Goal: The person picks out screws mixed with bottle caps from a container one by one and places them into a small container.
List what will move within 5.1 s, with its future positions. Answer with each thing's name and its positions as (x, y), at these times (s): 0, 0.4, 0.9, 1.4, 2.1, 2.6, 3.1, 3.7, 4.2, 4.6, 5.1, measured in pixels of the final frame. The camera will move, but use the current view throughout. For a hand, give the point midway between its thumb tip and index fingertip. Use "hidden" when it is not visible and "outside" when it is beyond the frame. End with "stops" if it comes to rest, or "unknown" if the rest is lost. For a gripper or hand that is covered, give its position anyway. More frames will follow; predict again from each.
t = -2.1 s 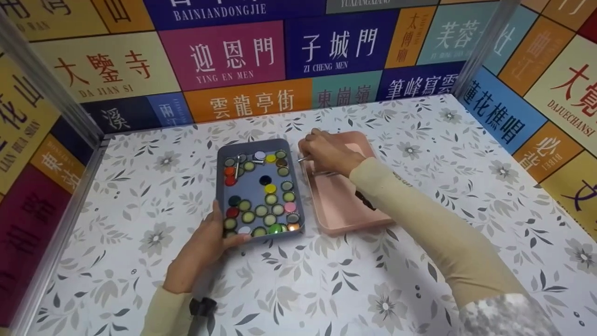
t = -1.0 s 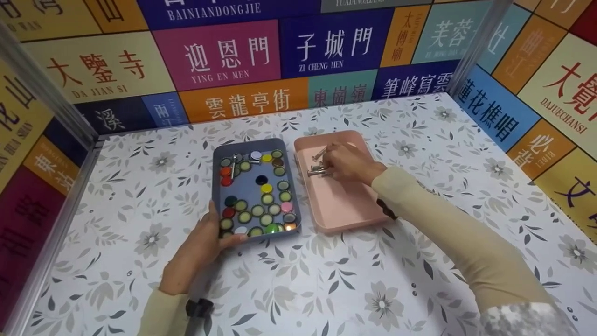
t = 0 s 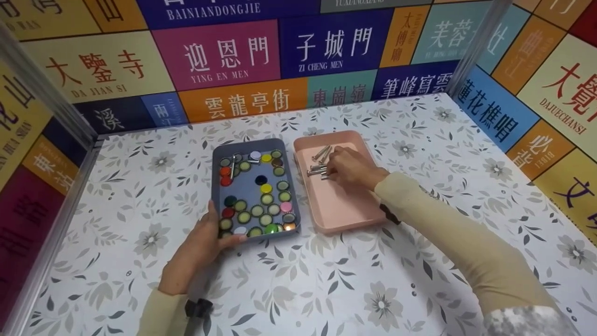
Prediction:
right hand: (333, 173) (334, 172) (330, 169) (308, 165) (282, 170) (274, 172) (263, 173) (256, 171) (250, 175) (250, 174) (241, 172)

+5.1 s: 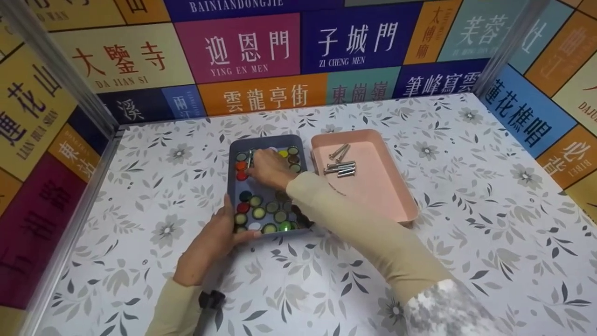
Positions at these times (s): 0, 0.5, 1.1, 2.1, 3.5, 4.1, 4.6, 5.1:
long silver screw: (249, 161) (249, 163) hidden hidden (264, 154) (277, 157) (292, 159) (303, 159)
right hand: (257, 168) (255, 167) (254, 166) (258, 164) (285, 146) (296, 148) (312, 151) (324, 153)

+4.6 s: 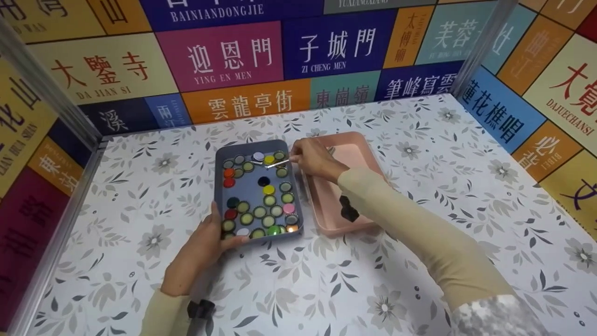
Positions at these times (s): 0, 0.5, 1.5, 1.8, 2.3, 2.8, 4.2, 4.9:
long silver screw: (278, 163) (291, 162) (315, 164) (324, 167) (326, 173) (326, 180) (329, 174) (329, 174)
right hand: (297, 155) (309, 156) (335, 158) (343, 160) (343, 169) (341, 172) (326, 169) (312, 173)

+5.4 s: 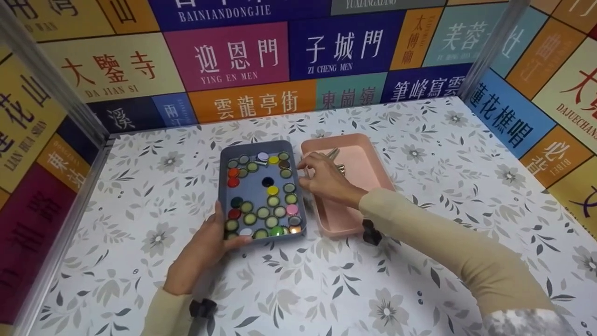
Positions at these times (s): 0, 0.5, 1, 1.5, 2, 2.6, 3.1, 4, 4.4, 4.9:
right hand: (304, 171) (290, 168) (283, 162) (273, 160) (267, 157) (265, 152) (265, 152) (268, 155) (274, 163) (275, 160)

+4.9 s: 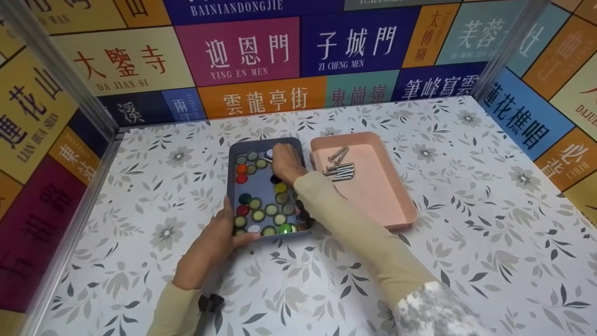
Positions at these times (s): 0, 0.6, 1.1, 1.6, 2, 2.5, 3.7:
silver screw: (267, 159) (267, 159) (270, 158) (281, 158) (291, 157) (301, 166) (326, 175)
right hand: (284, 158) (279, 155) (284, 151) (294, 158) (301, 158) (313, 165) (338, 173)

